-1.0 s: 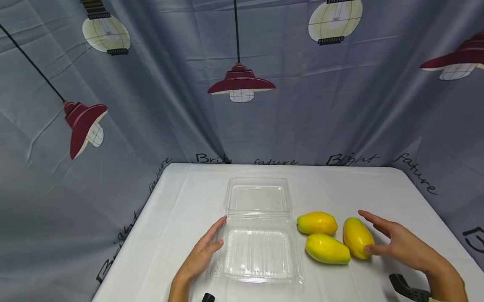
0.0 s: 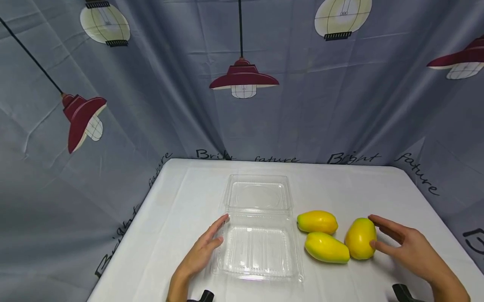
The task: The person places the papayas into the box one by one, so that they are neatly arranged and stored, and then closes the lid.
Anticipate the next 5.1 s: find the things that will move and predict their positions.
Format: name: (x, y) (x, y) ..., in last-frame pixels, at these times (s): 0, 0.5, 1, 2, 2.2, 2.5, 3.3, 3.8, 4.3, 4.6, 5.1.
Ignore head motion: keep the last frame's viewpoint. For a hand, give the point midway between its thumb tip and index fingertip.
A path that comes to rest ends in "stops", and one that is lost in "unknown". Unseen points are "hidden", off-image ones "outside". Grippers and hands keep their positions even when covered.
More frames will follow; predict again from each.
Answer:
yellow papaya: (361, 238) (361, 234) (367, 230) (279, 223) (260, 226) (243, 233) (234, 243) stops
right hand: (372, 230) (368, 232) (373, 226) (286, 224) (267, 226) (249, 233) (237, 242) (247, 239) (277, 231) (295, 230) (323, 231)

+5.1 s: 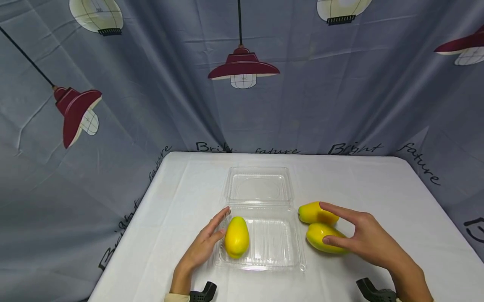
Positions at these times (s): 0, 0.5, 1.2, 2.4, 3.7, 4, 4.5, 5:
yellow-green papaya: (325, 238) (325, 238) (325, 238) (331, 240) (280, 240) (274, 244) (272, 248) (269, 250)
right hand: (325, 224) (344, 228) (344, 237) (345, 241) (296, 241) (288, 243) (284, 247) (280, 252)

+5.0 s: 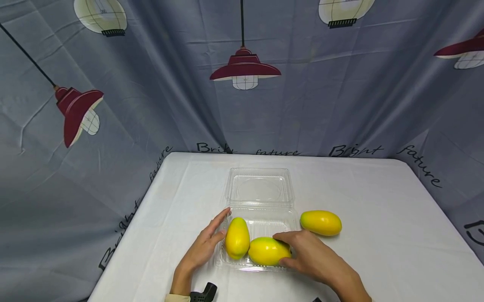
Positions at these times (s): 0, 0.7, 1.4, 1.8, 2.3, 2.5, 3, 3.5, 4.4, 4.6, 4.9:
yellow papaya: (321, 222) (321, 222) (321, 222) (321, 222) (321, 222) (321, 222) (320, 223) (318, 222) (319, 217) (313, 216) (304, 216)
right hand: (281, 253) (292, 242) (322, 235) (339, 230) (345, 226) (343, 225) (337, 223) (334, 222) (337, 219) (332, 218) (322, 218)

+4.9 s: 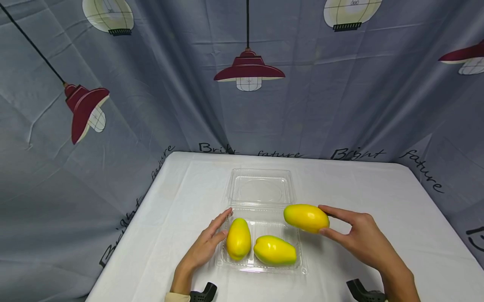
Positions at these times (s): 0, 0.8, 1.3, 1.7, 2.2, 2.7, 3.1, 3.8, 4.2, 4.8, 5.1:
yellow papaya: (306, 217) (280, 224) (277, 226) (275, 226) (278, 227) (282, 226) stops
clear plastic clamshell box: (262, 224) (262, 224) (262, 224) (264, 225) (267, 224) (270, 224) (272, 224) (272, 224) (272, 223) (272, 220) (273, 219)
right hand: (323, 220) (296, 226) (289, 227) (288, 227) (291, 229) (294, 229) (296, 225) (314, 201) (308, 204) (307, 204) (309, 207)

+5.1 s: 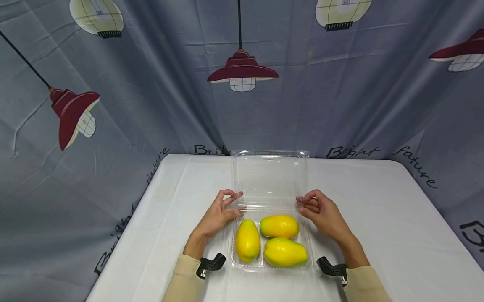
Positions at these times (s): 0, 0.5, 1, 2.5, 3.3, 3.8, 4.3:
clear plastic clamshell box: (270, 220) (272, 233) (271, 237) (273, 242) (273, 241) (273, 240) hidden
left hand: (242, 204) (241, 207) (238, 210) (235, 249) (239, 274) (239, 271) unknown
right hand: (306, 207) (305, 209) (307, 211) (320, 279) stops

